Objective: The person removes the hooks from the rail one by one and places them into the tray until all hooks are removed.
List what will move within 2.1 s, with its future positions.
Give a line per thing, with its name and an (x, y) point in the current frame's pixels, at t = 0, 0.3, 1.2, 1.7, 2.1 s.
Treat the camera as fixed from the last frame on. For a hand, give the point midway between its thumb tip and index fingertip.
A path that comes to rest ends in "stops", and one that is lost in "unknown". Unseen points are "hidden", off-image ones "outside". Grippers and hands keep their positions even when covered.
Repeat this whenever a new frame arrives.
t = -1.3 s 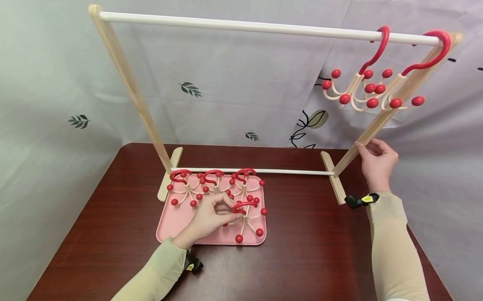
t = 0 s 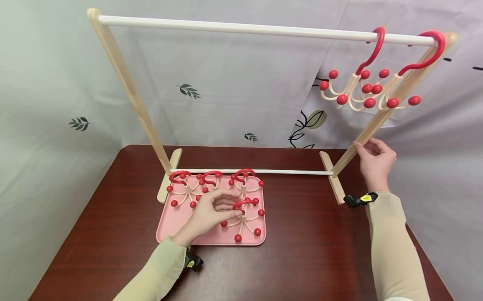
left hand: (235, 206) (236, 190) (288, 124) (333, 86) (360, 67)

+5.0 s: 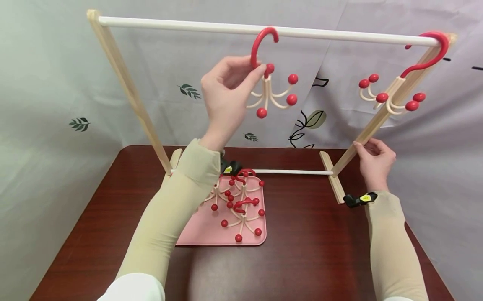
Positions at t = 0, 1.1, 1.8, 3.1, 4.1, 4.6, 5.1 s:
red and cream multi-prong hook: hidden (215, 171) (211, 197) (207, 215) (210, 215) stops

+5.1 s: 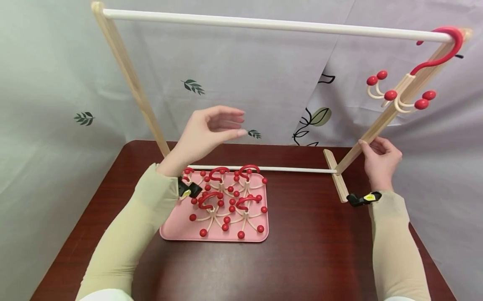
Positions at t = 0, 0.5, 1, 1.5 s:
left hand: (241, 123) (281, 112) (359, 83) (430, 56)

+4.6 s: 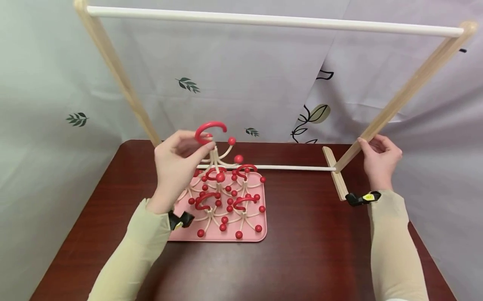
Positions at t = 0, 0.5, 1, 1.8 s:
red and cream multi-prong hook: (214, 152) (169, 175) (170, 201) (178, 213)
left hand: (204, 141) (150, 168) (153, 197) (163, 207)

